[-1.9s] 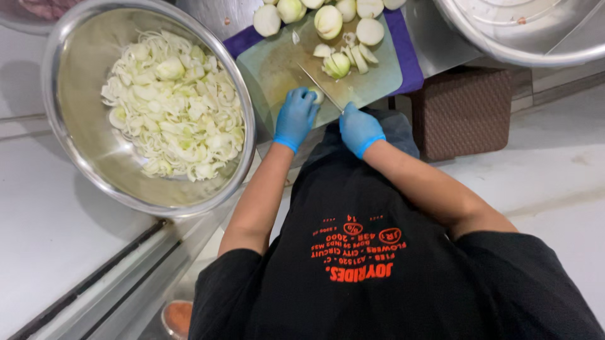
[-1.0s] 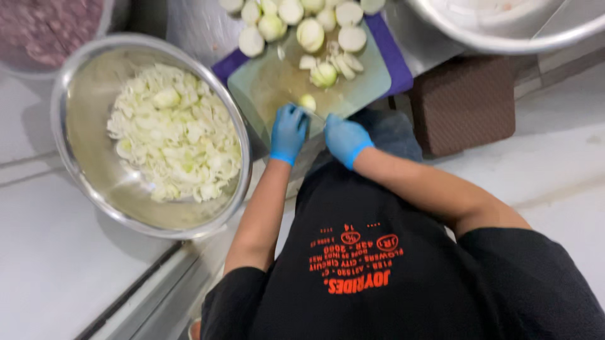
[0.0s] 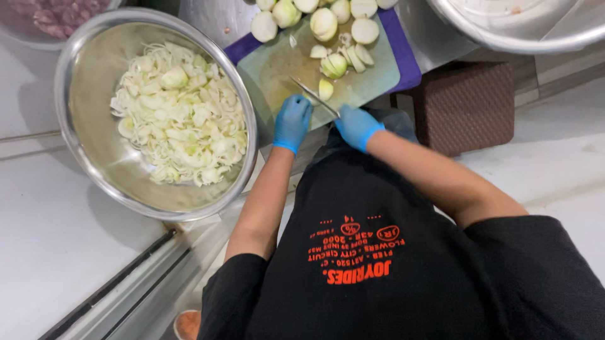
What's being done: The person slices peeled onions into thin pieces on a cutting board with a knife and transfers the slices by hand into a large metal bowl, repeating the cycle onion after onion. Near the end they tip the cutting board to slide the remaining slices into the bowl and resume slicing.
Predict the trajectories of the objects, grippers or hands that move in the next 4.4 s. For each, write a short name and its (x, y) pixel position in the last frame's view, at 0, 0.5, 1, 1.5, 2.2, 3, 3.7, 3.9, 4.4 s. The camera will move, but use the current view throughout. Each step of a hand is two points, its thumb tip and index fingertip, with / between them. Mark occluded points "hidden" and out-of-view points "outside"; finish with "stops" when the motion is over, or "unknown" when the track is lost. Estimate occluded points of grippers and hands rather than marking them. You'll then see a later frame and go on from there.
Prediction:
kitchen knife: (319, 99) (309, 102) (314, 102) (317, 101) (336, 91) (350, 105) (335, 97) (324, 96) (335, 95)
peeled onion half: (265, 26) (265, 26) (265, 26) (265, 26) (271, 24) (297, 71) (320, 106) (321, 106) (318, 95)
left hand: (311, 107)/(307, 105) (310, 109)/(308, 103) (310, 105)/(308, 100) (313, 104)/(310, 100) (281, 29)/outside (299, 74)/(292, 53) (313, 113)/(316, 98) (327, 115)/(316, 98) (322, 105)/(316, 88)
right hand: (336, 119)/(342, 116) (336, 125)/(341, 122) (334, 121)/(344, 119) (337, 117)/(346, 113) (355, 102)/(365, 100) (366, 121)/(377, 119) (351, 119)/(359, 113) (348, 116)/(356, 114) (348, 112)/(355, 110)

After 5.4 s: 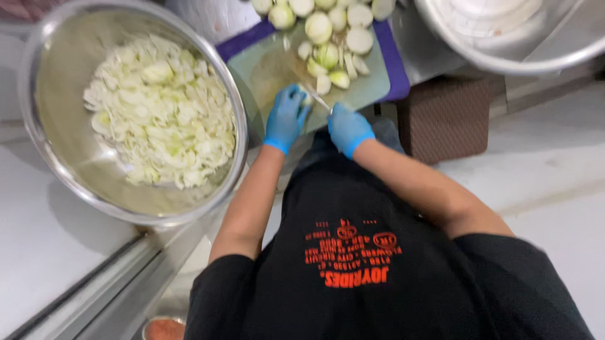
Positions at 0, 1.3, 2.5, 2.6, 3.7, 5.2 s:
kitchen knife: (318, 98) (320, 94) (300, 94) (304, 96) (303, 99) (301, 94)
left hand: (308, 108)/(304, 94) (306, 108)/(300, 98) (307, 106)/(301, 100) (307, 106)/(300, 100) (305, 109)/(298, 105) (304, 107)/(295, 104)
right hand: (333, 118)/(338, 117) (340, 117)/(348, 116) (325, 121)/(335, 118) (325, 121)/(334, 119) (325, 126)/(334, 123) (320, 116)/(326, 115)

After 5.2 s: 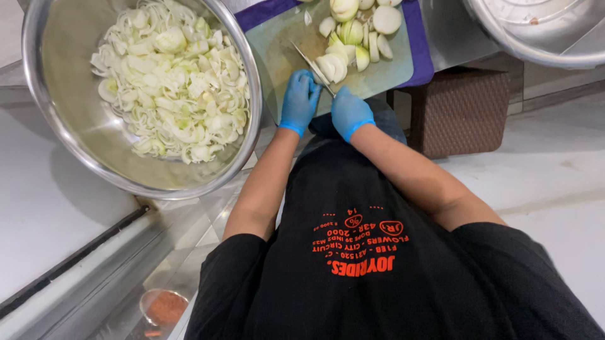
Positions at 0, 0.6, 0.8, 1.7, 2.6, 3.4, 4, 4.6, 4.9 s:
kitchen knife: (318, 74) (332, 74) (323, 68) (315, 70) (324, 78) (335, 110) (342, 78) (319, 82) (323, 85)
peeled onion half: (315, 76) (307, 71) (307, 65) (309, 67) (307, 66) hidden hidden hidden hidden
peeled onion half: (344, 6) (344, 6) (344, 6) (344, 6) (344, 6) outside (307, 86) (312, 84) (313, 82)
left hand: (320, 87)/(311, 83) (317, 72)/(307, 72) (316, 60)/(309, 67) (312, 61)/(310, 68) (311, 64)/(310, 67) outside (318, 93)/(295, 84) (315, 97)/(310, 81) (315, 96)/(311, 82)
right hand: (335, 98)/(342, 98) (346, 102)/(354, 100) (333, 97)/(341, 93) (330, 97)/(340, 93) (333, 101)/(340, 101) (346, 121)/(352, 115) (359, 104)/(369, 100) (337, 106)/(349, 103) (340, 107)/(351, 104)

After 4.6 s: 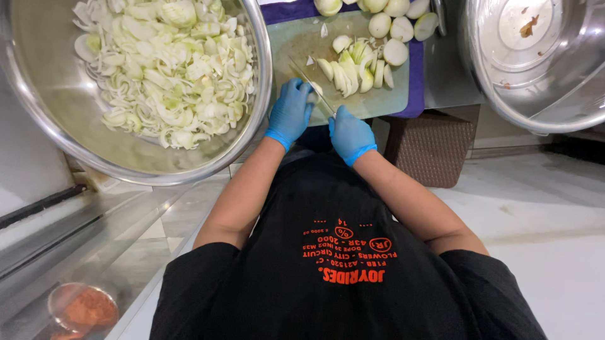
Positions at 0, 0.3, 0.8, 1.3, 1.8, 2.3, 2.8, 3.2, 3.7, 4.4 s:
kitchen knife: (318, 93) (320, 96) (317, 96) (313, 97) (308, 96) (309, 99) (310, 99) (305, 98) (327, 96) (309, 105)
peeled onion half: (311, 93) (312, 91) (310, 94) (305, 95) (299, 93) (298, 94) (300, 98) (299, 98) (300, 90) (294, 93)
left hand: (312, 106)/(310, 89) (312, 105)/(311, 91) (310, 106)/(307, 94) (307, 104)/(303, 96) (305, 104)/(301, 97) (306, 105)/(301, 96) (304, 105)/(299, 97) (303, 104)/(298, 100) (308, 97)/(304, 84) (301, 100)/(294, 88)
right hand: (330, 119)/(341, 118) (332, 120)/(342, 120) (333, 122)/(341, 123) (329, 119)/(335, 120) (329, 115)/(334, 115) (325, 125)/(335, 123) (325, 123)/(333, 122) (322, 121)/(329, 118) (337, 126)/(341, 125) (321, 131)/(328, 128)

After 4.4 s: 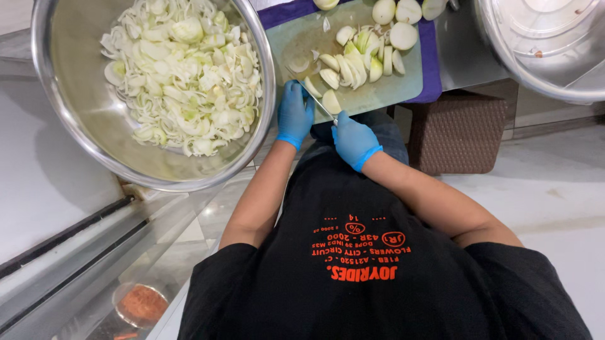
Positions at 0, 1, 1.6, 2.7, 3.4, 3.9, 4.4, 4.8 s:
kitchen knife: (320, 102) (327, 102) (328, 109) (330, 101) (338, 109) (328, 96) (338, 106) (332, 101)
left hand: (311, 98)/(303, 87) (314, 94)/(304, 84) (308, 88)/(297, 72) (320, 94)/(316, 95) (320, 87)/(322, 91) stops
right hand: (334, 127)/(341, 123) (340, 129)/(350, 126) (343, 134)/(352, 132) (344, 129)/(352, 124) (354, 136)/(364, 135) (341, 118)/(350, 116) (352, 133)/(363, 132) (346, 129)/(358, 128)

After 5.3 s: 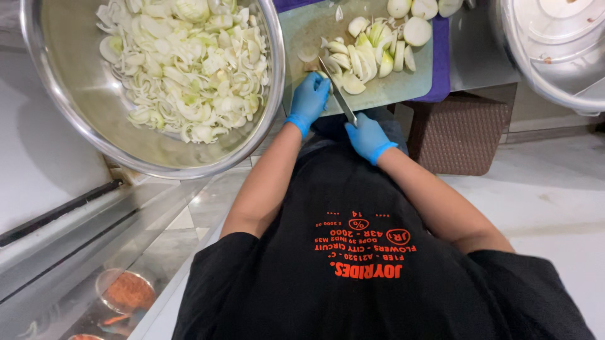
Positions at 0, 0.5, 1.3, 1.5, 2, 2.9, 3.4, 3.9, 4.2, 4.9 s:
kitchen knife: (339, 95) (365, 88) (372, 89) (370, 90) (368, 89) (443, 79) (411, 107) (353, 88) (362, 73) (355, 97)
peeled greenish onion half: (418, 31) (418, 31) (418, 31) (418, 31) (418, 31) (422, 29) (372, 19) (305, 105) (327, 83) (342, 91)
brown onion root scrap: (310, 67) (300, 55) (303, 11) hidden hidden outside outside outside outside hidden
left hand: (331, 78)/(327, 86) (307, 52)/(298, 37) (308, 25)/(292, 8) (304, 43)/(283, 16) (331, 77)/(328, 69) (419, 29)/(424, 25) (381, 24)/(377, 8) (306, 107)/(306, 97) (331, 89)/(320, 72) (345, 105)/(340, 89)
right hand: (346, 122)/(354, 123) (369, 121)/(371, 127) (374, 126)/(378, 132) (374, 127)/(379, 133) (372, 124)/(378, 128) (424, 122)/(425, 130) (412, 141)/(416, 141) (369, 105)/(380, 106) (379, 99)/(391, 100) (365, 115)/(373, 113)

